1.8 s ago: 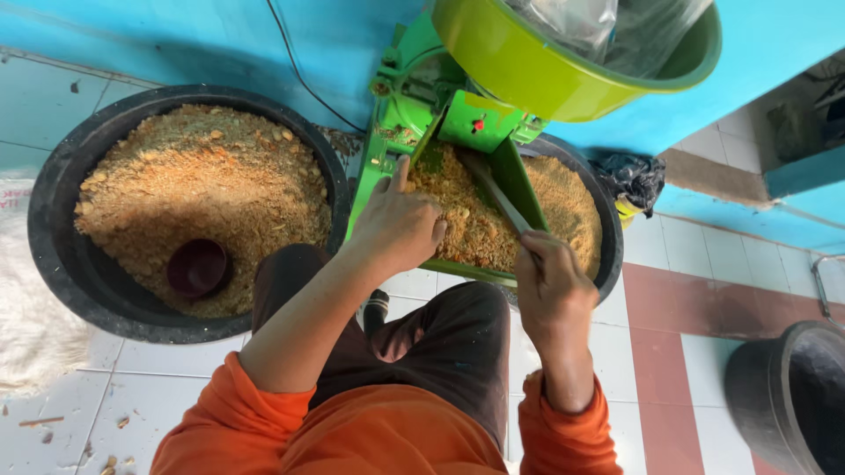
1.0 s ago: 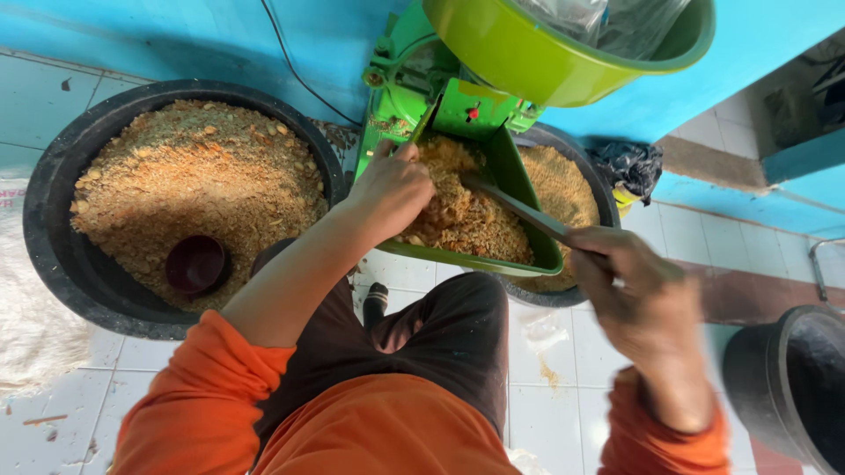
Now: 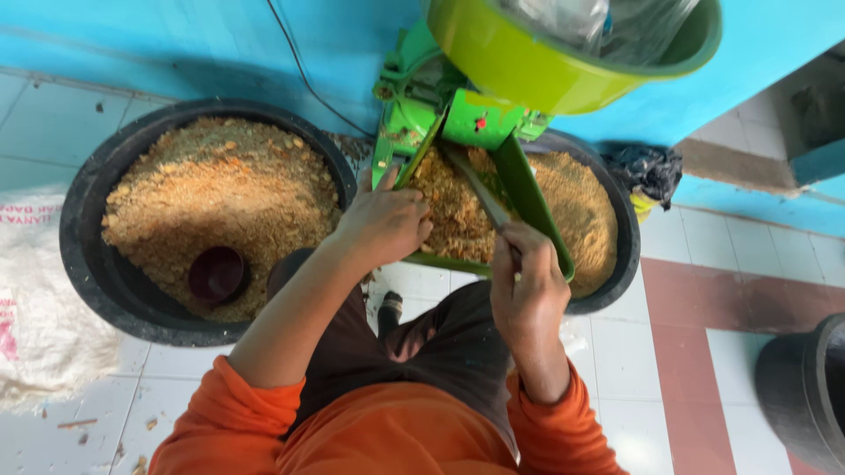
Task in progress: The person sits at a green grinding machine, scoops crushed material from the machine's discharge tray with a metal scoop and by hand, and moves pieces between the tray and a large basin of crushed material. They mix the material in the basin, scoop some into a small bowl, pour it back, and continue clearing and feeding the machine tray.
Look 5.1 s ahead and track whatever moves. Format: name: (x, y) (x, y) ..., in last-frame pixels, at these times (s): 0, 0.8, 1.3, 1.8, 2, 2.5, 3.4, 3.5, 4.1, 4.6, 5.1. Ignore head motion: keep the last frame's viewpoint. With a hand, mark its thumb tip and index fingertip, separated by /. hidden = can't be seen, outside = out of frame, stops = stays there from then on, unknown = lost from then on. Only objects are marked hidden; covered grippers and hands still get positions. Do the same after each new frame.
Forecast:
long flat metal scraper: (487, 201) (506, 199) (497, 203) (478, 196) (484, 188) (605, 255) (551, 227) (532, 210) (573, 250) (507, 202) (496, 198)
left hand: (425, 225)/(413, 219) (426, 225)/(425, 212) (431, 228)/(432, 217) (429, 227)/(427, 217) (430, 229)/(429, 214) (456, 215)/(446, 211) (439, 226)/(446, 227) (440, 223)/(447, 226) (435, 159)/(451, 155) (425, 206)/(423, 195) (422, 212)/(418, 203)
right hand: (498, 234)/(507, 228) (522, 230)/(532, 225) (529, 235)/(543, 227) (483, 231)/(493, 228) (487, 223)/(493, 214) (681, 304)/(696, 286) (597, 265)/(605, 256) (557, 248)/(563, 239) (637, 301)/(648, 292) (514, 254)/(523, 245) (504, 246)/(515, 240)

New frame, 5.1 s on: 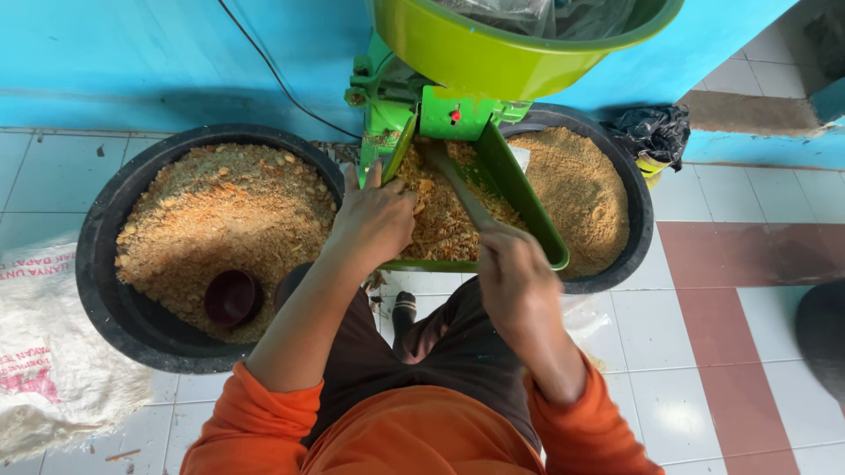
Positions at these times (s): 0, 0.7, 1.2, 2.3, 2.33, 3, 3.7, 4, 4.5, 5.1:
long flat metal scraper: (467, 198) (536, 224) (505, 213) (561, 226) (575, 231) (512, 204) (502, 205) (468, 192) (498, 209) (500, 198)
left hand: (406, 216)/(402, 208) (408, 216)/(410, 208) (407, 216)/(399, 217) (415, 220)/(412, 218) (416, 221)/(413, 218) (412, 221)/(411, 214) (418, 224)/(415, 216) (412, 222)/(408, 215) (397, 220)/(393, 224) (400, 209)/(401, 209)
right hand: (483, 246)/(492, 238) (580, 270)/(585, 260) (546, 262)/(561, 257) (644, 266)/(663, 253) (658, 269)/(673, 255) (544, 238)/(553, 234) (540, 246)/(550, 243) (481, 232)/(488, 226) (525, 249)/(532, 242) (524, 243)/(532, 235)

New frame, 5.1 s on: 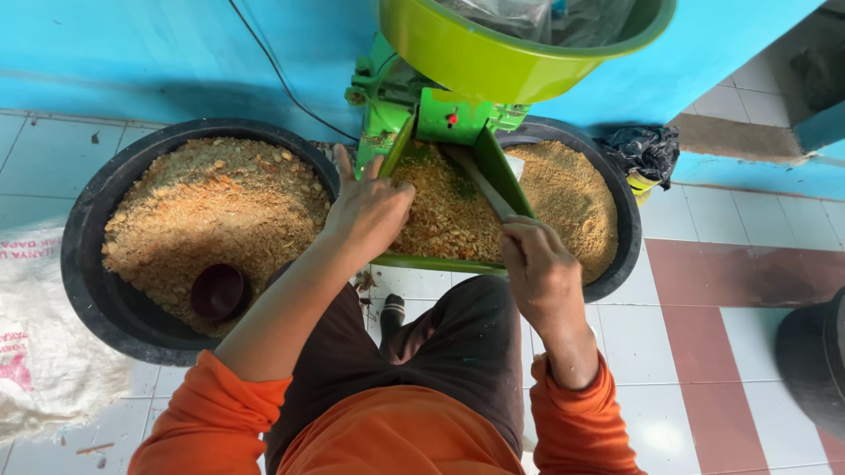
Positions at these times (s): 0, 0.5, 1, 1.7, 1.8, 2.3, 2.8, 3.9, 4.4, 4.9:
long flat metal scraper: (491, 197) (529, 240) (503, 207) (590, 246) (622, 262) (499, 194) (506, 197) (555, 226) (501, 195) (491, 189)
left hand: (393, 206)/(395, 207) (431, 173)/(429, 167) (405, 205)/(407, 198) (452, 245)/(442, 223) (454, 259)/(454, 232) (435, 218)/(427, 215) (450, 255)/(467, 229) (423, 216)/(421, 200) (406, 210)/(417, 210) (412, 205)/(417, 207)
right hand: (513, 241)/(521, 234) (568, 293)/(579, 283) (516, 238)/(531, 239) (676, 275)/(685, 262) (702, 277)/(696, 258) (531, 234)/(540, 229) (541, 234)/(548, 225) (607, 251)/(620, 239) (526, 227)/(535, 225) (513, 234)/(518, 225)

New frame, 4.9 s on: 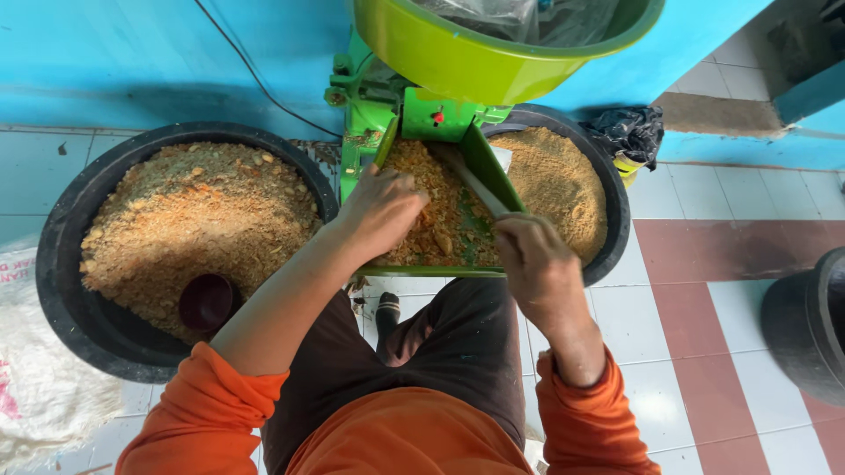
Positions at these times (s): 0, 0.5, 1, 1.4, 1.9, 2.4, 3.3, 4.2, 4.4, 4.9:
long flat metal scraper: (483, 194) (517, 230) (477, 207) (501, 216) (536, 222) (513, 216) (548, 225) (511, 212) (498, 197) (506, 205)
left hand: (402, 210)/(407, 211) (403, 172)/(401, 181) (390, 218)/(392, 211) (391, 222)/(387, 231) (410, 229)/(402, 224) (415, 221)/(412, 205) (377, 222)/(362, 227) (383, 192)/(374, 202) (381, 194)/(397, 190) (385, 194)/(387, 191)
right hand: (509, 239)/(513, 230) (555, 276)/(562, 265) (497, 242)/(504, 234) (537, 255)/(547, 248) (582, 260)/(595, 253) (551, 256)/(565, 249) (629, 265)/(640, 265) (540, 242)/(560, 239) (521, 235)/(532, 227) (539, 235)/(554, 231)

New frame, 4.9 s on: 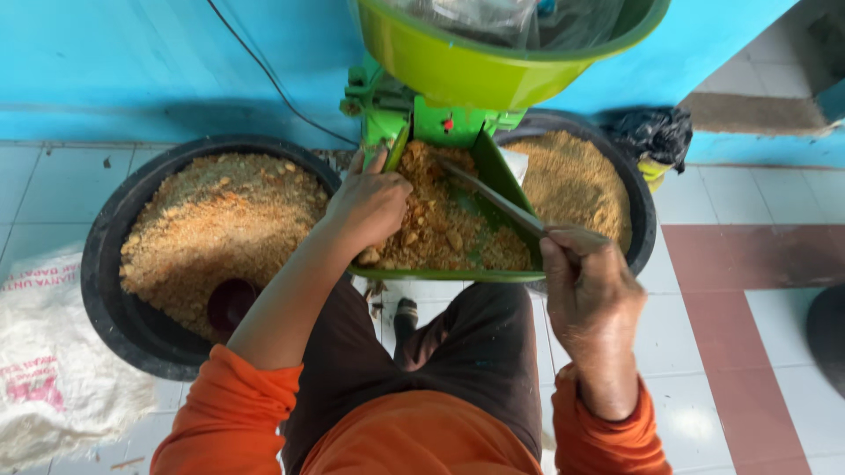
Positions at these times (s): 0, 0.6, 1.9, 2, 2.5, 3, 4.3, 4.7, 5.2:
long flat metal scraper: (507, 208) (475, 211) (487, 199) (483, 204) (489, 207) (631, 211) (614, 265) (511, 208) (490, 195)
left hand: (395, 200)/(398, 196) (391, 198)/(401, 192) (391, 200)/(403, 192) (391, 200)/(405, 192) (396, 200)/(400, 196) (425, 221)/(422, 218) (406, 203)/(410, 204) (415, 225)/(422, 208) (418, 221)/(413, 210)
right hand: (541, 238)/(556, 234) (492, 247)/(517, 237) (502, 237)/(517, 235) (498, 249)/(513, 247) (501, 239)/(514, 234) (703, 236)/(712, 223) (687, 296)/(696, 274) (540, 236)/(552, 230) (509, 233)/(518, 225)

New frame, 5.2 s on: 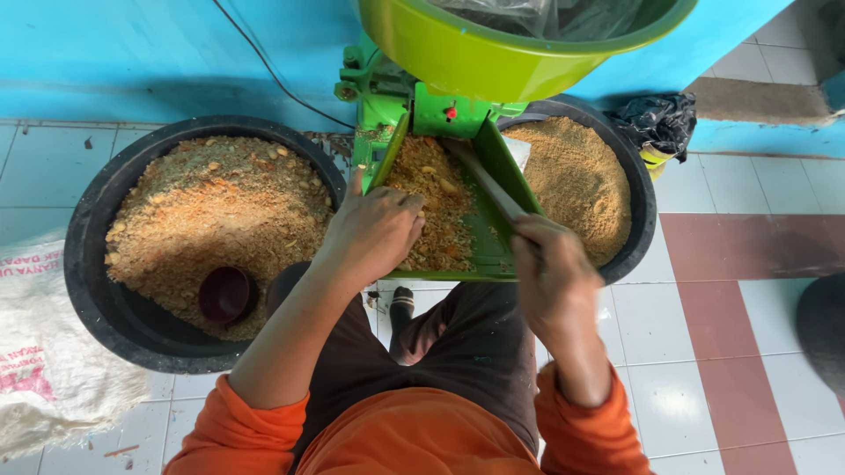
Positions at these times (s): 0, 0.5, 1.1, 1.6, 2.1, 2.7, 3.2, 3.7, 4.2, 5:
long flat metal scraper: (498, 195) (459, 212) (503, 211) (480, 193) (527, 232) (481, 193) (487, 207) (484, 200) (481, 214) (609, 273)
left hand: (418, 218)/(413, 205) (420, 218)/(414, 204) (418, 221)/(411, 211) (414, 223)/(409, 219) (415, 227)/(406, 222) (410, 227)/(402, 227) (413, 227)/(404, 222) (414, 227)/(405, 221) (413, 226)/(403, 226) (426, 242)/(406, 232)
right hand: (517, 237)/(527, 229) (472, 260)/(483, 254) (536, 258)/(543, 253) (497, 236)/(502, 226) (574, 282)/(583, 272) (496, 235)/(501, 226) (509, 253)/(516, 245) (500, 239)/(504, 228) (512, 263)/(520, 257) (686, 332)/(710, 319)

